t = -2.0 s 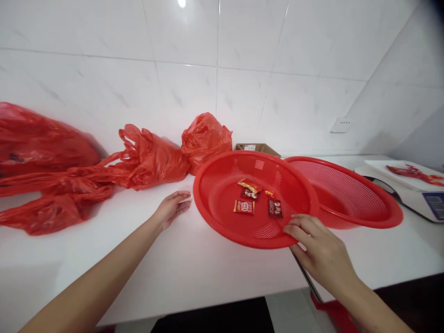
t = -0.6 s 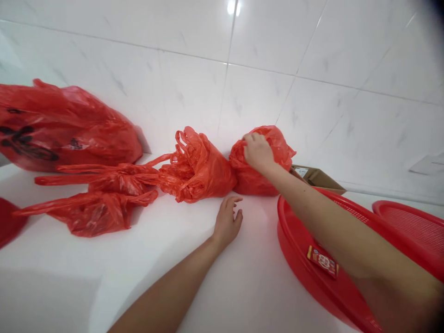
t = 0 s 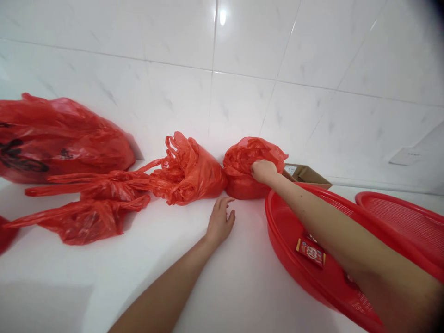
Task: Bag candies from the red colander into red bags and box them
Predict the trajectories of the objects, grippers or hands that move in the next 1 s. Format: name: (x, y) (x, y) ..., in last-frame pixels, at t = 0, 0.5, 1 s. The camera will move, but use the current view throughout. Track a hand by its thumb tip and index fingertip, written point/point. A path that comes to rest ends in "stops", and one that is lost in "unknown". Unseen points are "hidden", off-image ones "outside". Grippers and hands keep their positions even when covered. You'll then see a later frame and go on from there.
red plastic bag: (255, 157) (267, 112) (230, 258)
left hand: (231, 213)/(235, 201) (235, 215)/(237, 201) (220, 189)/(231, 197)
right hand: (252, 172)/(253, 174) (298, 99)/(288, 104) (280, 308)/(271, 319)

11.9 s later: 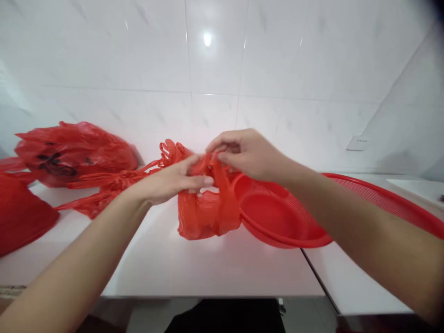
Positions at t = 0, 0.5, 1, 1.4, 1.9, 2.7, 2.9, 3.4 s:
red plastic bag: (207, 208) (207, 232) (210, 224) (211, 241) (211, 248) (214, 253) (213, 249) (214, 249)
left hand: (213, 179)/(217, 165) (219, 172)/(215, 186) (208, 201)/(215, 204) (206, 202)/(220, 198) (179, 228)/(180, 238) (204, 223)/(197, 232) (205, 219)/(197, 229) (202, 222)/(200, 225)
right hand: (223, 153)/(209, 153) (229, 176)/(219, 170) (222, 184)/(212, 179) (222, 206)/(223, 219) (248, 244)/(244, 247) (236, 242)/(228, 239) (233, 238)/(226, 233) (234, 238)/(227, 233)

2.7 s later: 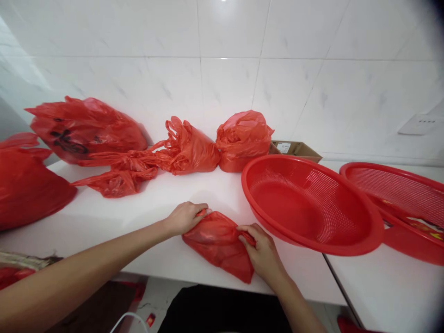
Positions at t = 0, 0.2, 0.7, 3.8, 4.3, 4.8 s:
red plastic colander: (401, 208) (401, 208) (401, 208) (401, 208) (401, 208) outside
red plastic bag: (219, 243) (219, 237) (220, 236) (126, 173) hidden hidden
left hand: (210, 210)/(203, 219) (212, 205)/(203, 215) (209, 208)/(206, 211) (119, 172)/(124, 166) unknown
right hand: (244, 235)/(236, 230) (242, 229)/(234, 223) (242, 229)/(235, 222) (245, 238)/(249, 252) (436, 268)/(433, 268) outside

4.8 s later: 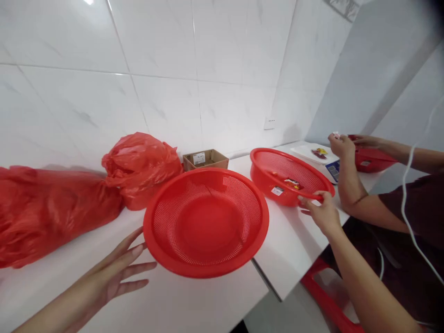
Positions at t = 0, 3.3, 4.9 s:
red plastic colander: (290, 178) (245, 213) (245, 213)
left hand: (137, 242)/(142, 227) (165, 198)/(170, 185) unknown
right hand: (301, 196)/(314, 195) (149, 162)/(155, 162) (154, 230)/(132, 206)

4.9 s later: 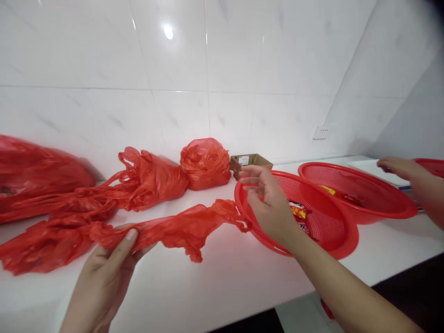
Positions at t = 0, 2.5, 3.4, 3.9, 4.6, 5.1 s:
red plastic bag: hidden (191, 254) (200, 267) (209, 269) (216, 284) (223, 281)
small red candy: (279, 221) (279, 221) hidden hidden (230, 241) (229, 266)
right hand: (246, 196)/(235, 178) (204, 244)/(210, 225) (265, 234)/(255, 212) (284, 220)/(277, 219) (223, 247)/(215, 251) (280, 217)/(274, 204)

